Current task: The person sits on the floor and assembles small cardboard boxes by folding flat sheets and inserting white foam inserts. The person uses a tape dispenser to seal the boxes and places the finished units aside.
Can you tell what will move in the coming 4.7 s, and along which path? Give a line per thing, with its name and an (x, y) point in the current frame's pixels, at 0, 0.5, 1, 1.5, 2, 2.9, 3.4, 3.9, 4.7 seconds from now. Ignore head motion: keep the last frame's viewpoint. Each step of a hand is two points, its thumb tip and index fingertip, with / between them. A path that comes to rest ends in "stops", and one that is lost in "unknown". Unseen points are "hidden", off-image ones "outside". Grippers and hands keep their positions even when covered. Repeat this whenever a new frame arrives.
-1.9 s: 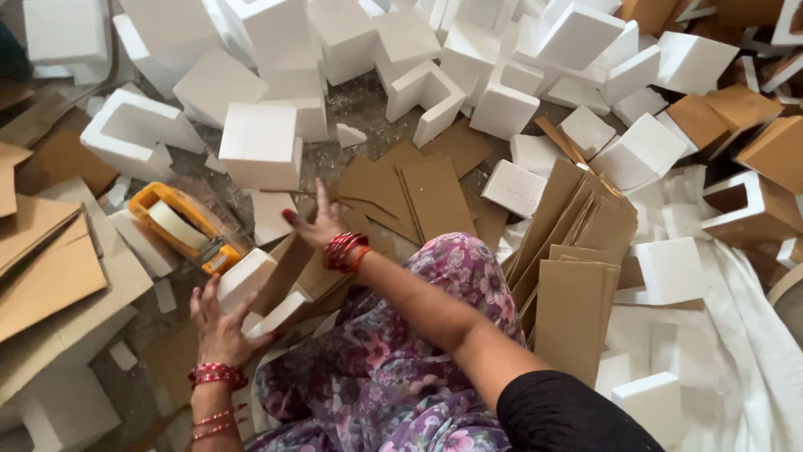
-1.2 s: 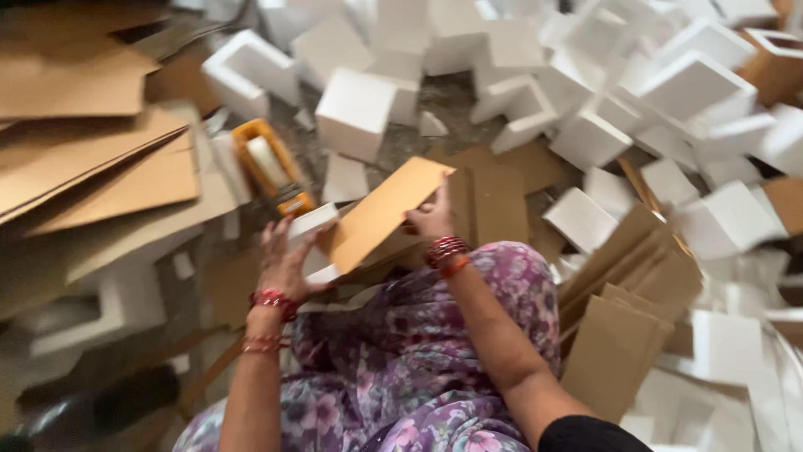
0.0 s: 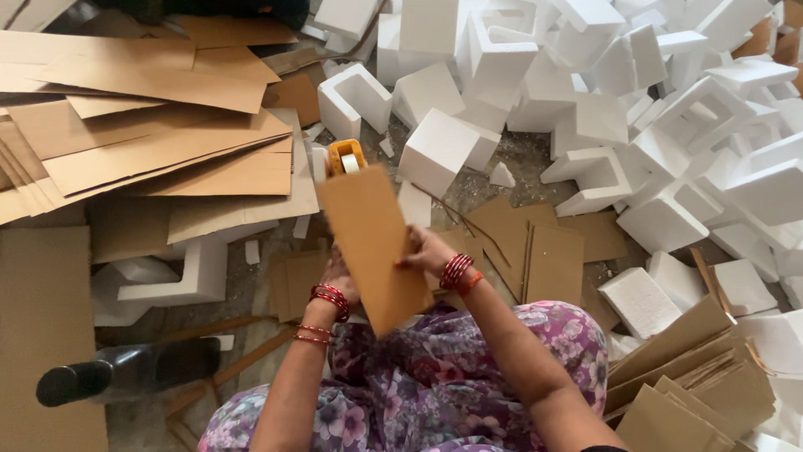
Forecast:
white U-shaped foam insert: (359, 267) (352, 271) (346, 276) hidden hidden hidden hidden hidden (368, 245)
orange-brown cardboard strip: (374, 249) (380, 241) (376, 236) (380, 250) (378, 254) (382, 277) stops
left hand: (374, 274)/(369, 235) (366, 284)/(361, 232) (357, 260)/(349, 224) (361, 258)/(353, 231) (357, 244)/(354, 232) (355, 245)/(353, 227) (357, 248)/(353, 227) (357, 249)/(356, 232) (353, 247)/(353, 236)
right hand: (396, 260)/(398, 232) (397, 253)/(399, 236) (392, 250)/(392, 232) (392, 231)/(389, 228) (387, 240)/(385, 239) (384, 258)/(387, 249) (389, 245)/(387, 243) (394, 247)/(389, 242) (390, 267)/(392, 259)

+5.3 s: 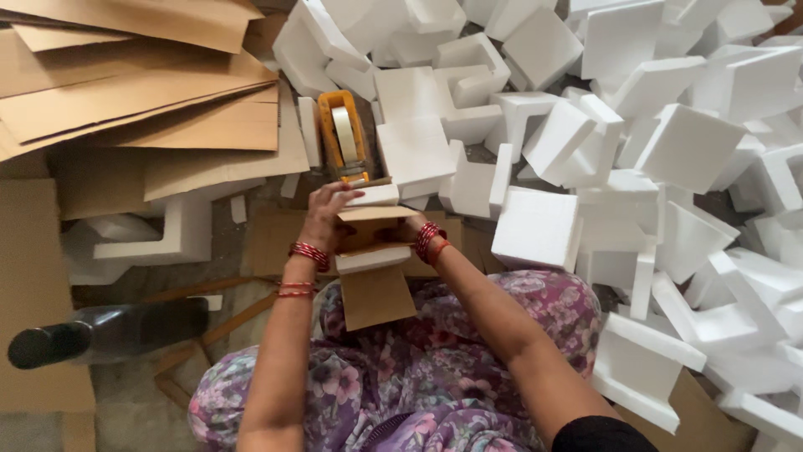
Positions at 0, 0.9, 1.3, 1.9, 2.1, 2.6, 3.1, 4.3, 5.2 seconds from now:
white U-shaped foam insert: (373, 229) (372, 232) (373, 229) (373, 232) (372, 231) (373, 233) (366, 232) (371, 239) (374, 248)
tan cardboard strip: (378, 295) (378, 295) (378, 295) (378, 295) (378, 295) (378, 295) (378, 295) (380, 306) (385, 315)
left hand: (347, 227)/(361, 194) (354, 205)/(350, 202) (341, 202)/(348, 199) (344, 204)/(342, 203) (333, 208)/(341, 200) (335, 214)/(351, 195) (334, 215)/(348, 195) (347, 221)/(355, 199) (355, 232)/(364, 209)
right hand: (379, 233)/(377, 216) (383, 231)/(386, 222) (382, 233)/(386, 221) (383, 234)/(394, 226) (381, 225)/(393, 219) (375, 227)/(386, 221) (370, 269)/(363, 236) (373, 216)/(365, 193) (360, 164)/(380, 169)

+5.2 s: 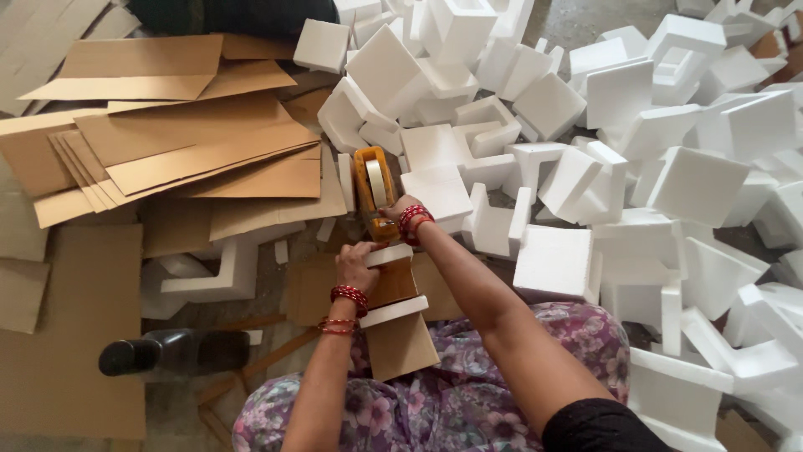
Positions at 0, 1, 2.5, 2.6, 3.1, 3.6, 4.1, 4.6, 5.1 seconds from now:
white U-shaped foam insert: (391, 284) (388, 279) (388, 290) (387, 290) (389, 289) (385, 291) (404, 280) (413, 277) (417, 277)
orange-brown cardboard strip: (393, 284) (388, 281) (389, 289) (388, 290) (390, 289) (386, 289) (402, 281) (411, 278) (406, 284)
tan cardboard strip: (401, 344) (398, 344) (399, 351) (396, 353) (398, 353) (394, 350) (406, 348) (424, 342) (428, 345)
left hand: (374, 269)/(382, 247) (367, 264)/(381, 243) (367, 276)/(382, 253) (366, 276)/(383, 254) (365, 273)/(379, 253) (363, 275)/(371, 255) (377, 264)/(382, 245) (393, 262)/(388, 242) (388, 264)/(396, 242)
right hand: (379, 211)/(398, 215) (405, 276)/(408, 273) (380, 236)/(384, 242) (384, 240)/(388, 245) (402, 258)/(406, 248) (433, 202)/(438, 207) (577, 127)/(566, 124) (375, 206)/(383, 214) (409, 271)/(409, 276)

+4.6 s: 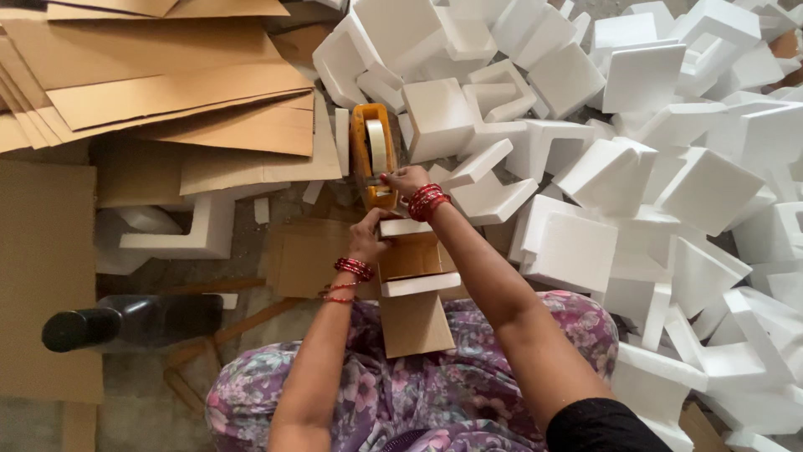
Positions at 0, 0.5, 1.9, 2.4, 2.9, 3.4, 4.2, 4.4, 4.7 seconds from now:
white U-shaped foam insert: (414, 256) (418, 256) (418, 267) (420, 269) (420, 264) (418, 268) (411, 251) (404, 248) (386, 255)
orange-brown cardboard strip: (412, 257) (405, 263) (416, 267) (417, 270) (417, 266) (415, 270) (415, 256) (406, 254) (382, 259)
tan cardboard strip: (415, 323) (418, 326) (415, 331) (419, 333) (420, 329) (417, 335) (389, 278) hidden hidden
left hand: (395, 238)/(392, 216) (389, 240)/(400, 217) (398, 250)/(396, 232) (402, 253)/(396, 234) (391, 246)/(378, 227) (399, 245)/(390, 227) (385, 245)/(361, 236) (404, 262)/(366, 226) (349, 252)/(364, 209)
right hand: (380, 173)/(387, 183) (411, 250)/(410, 255) (396, 194)/(402, 202) (385, 198)/(393, 208) (393, 228)/(403, 222) (395, 207)/(397, 201) (428, 238)/(441, 229) (420, 235)/(434, 236) (450, 221)/(444, 219)

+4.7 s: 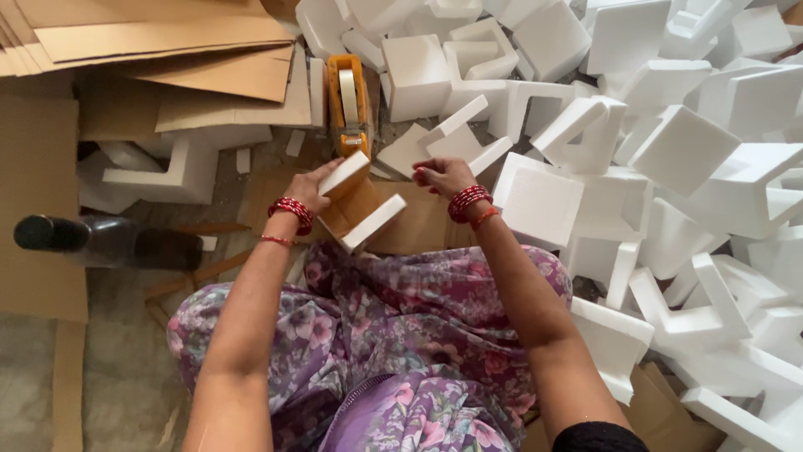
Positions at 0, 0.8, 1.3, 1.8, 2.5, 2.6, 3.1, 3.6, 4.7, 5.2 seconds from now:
left hand: (324, 199)/(339, 157) (343, 179)/(346, 157) (343, 187)/(349, 163) (344, 190)/(356, 165) (342, 187)/(359, 168) (342, 188)/(359, 167) (340, 190)/(360, 168) (334, 194)/(357, 171) (340, 199)/(365, 176) (339, 195)/(348, 173)
right hand: (421, 169)/(416, 168) (362, 198)/(355, 197) (387, 168)/(384, 145) (376, 139)/(380, 139) (392, 202)/(393, 205) (389, 205)/(390, 207) (381, 189)/(390, 182) (375, 146)/(376, 158) (390, 183)/(388, 162) (376, 202)/(387, 177)

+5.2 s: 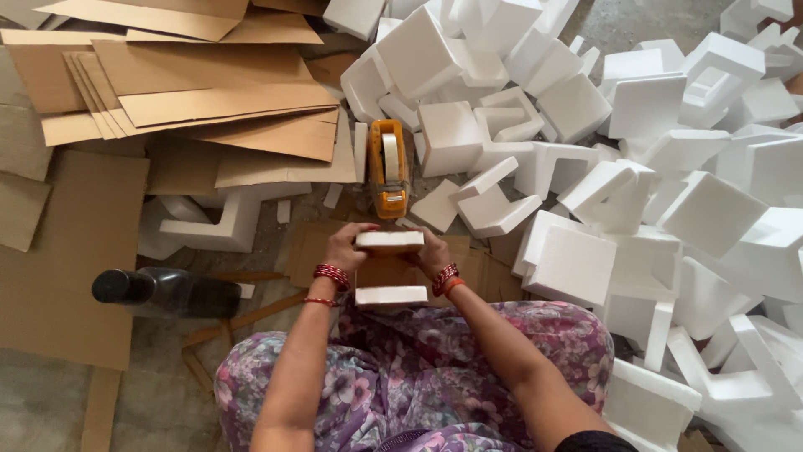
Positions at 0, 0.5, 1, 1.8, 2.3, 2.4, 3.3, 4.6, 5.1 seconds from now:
white U-shaped foam insert: (390, 267) (413, 261) (418, 259) (419, 267) (416, 267) (418, 267) (415, 264) stops
orange-brown cardboard strip: (390, 269) (411, 261) (413, 263) (406, 269) (415, 269) (418, 268) (410, 266) (417, 265) (409, 271)
left hand: (366, 250)/(376, 229) (393, 241)/(396, 219) (395, 237)/(398, 221) (388, 251)/(405, 228) (398, 254)/(397, 235) (401, 255)/(398, 234) (395, 241)/(383, 227) (390, 248)/(387, 224) (389, 245)/(387, 225)
right hand: (399, 254)/(410, 230) (405, 181)/(409, 183) (407, 228)/(404, 236) (403, 263)/(397, 258) (414, 240)/(416, 238) (408, 205)/(412, 204) (397, 229)/(408, 226) (440, 266)/(440, 229) (395, 181)/(399, 188)

